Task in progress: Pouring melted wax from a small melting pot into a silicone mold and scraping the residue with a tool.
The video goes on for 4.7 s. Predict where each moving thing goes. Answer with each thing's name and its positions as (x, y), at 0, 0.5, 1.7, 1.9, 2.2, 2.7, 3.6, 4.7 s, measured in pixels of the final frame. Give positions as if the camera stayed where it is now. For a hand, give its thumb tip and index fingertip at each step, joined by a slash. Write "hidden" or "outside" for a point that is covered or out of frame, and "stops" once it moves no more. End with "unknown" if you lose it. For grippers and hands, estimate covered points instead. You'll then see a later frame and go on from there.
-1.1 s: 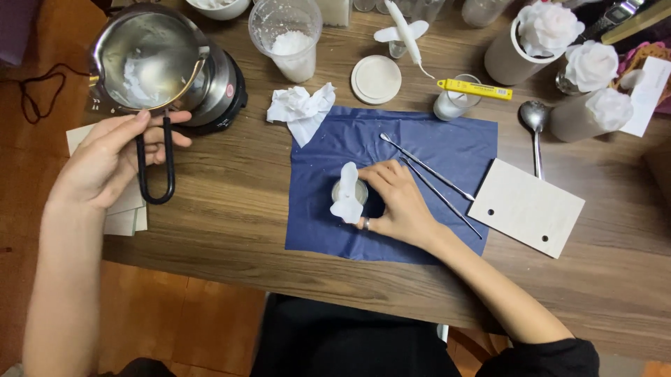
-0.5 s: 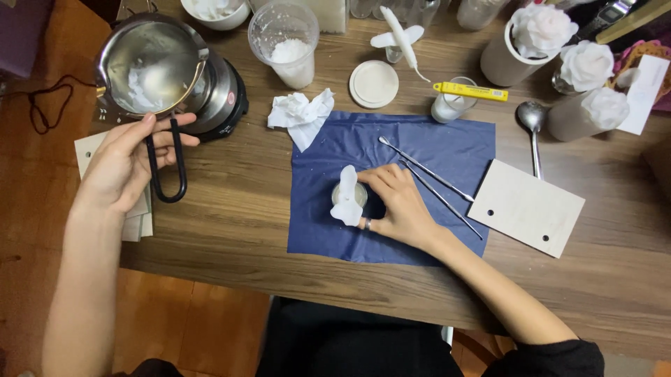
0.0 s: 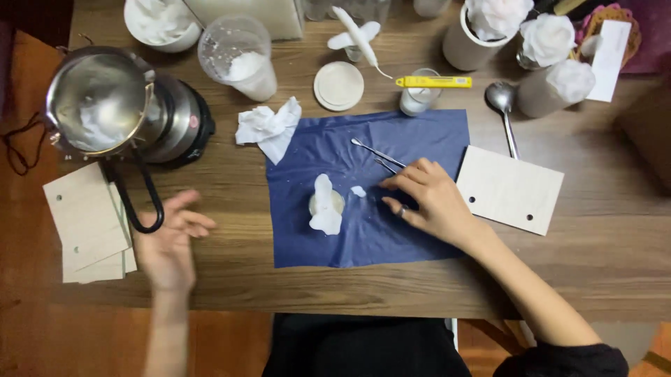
steel melting pot with black handle: (99, 103) (99, 103) (300, 172) stops
small glass candle jar with white wick holder: (326, 204) (326, 204) (463, 183) (497, 175) (513, 173) (518, 177) stops
thin metal scraping tool: (422, 193) (422, 193) (422, 193) (422, 193) (422, 193) (422, 193) (410, 211) (413, 214)
left hand: (137, 218)/(188, 196) (58, 202)/(145, 161) (265, 245)/(288, 233) (276, 240)/(298, 234) (273, 236)/(294, 228) (195, 251)/(208, 217) (375, 240)/(357, 188) (373, 232)/(367, 186)
right hand: (382, 200)/(384, 189) (362, 217)/(355, 183) (449, 198)/(474, 171) (476, 188)/(511, 171) (496, 189)/(529, 170) (524, 215)/(569, 172) (430, 222)/(431, 222) (427, 227)/(414, 215)

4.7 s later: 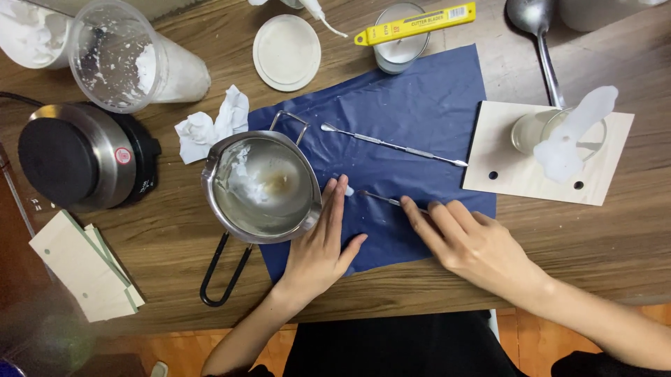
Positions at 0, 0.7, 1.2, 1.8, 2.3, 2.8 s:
thin metal scraping tool: (411, 206) (407, 205) (405, 207) (405, 205) (396, 207) (398, 194)
right hand: (430, 222)/(412, 207) (429, 214)/(407, 202) (425, 214)/(401, 202) (425, 216)/(404, 202) (416, 220)/(388, 205) (420, 203)/(382, 188)

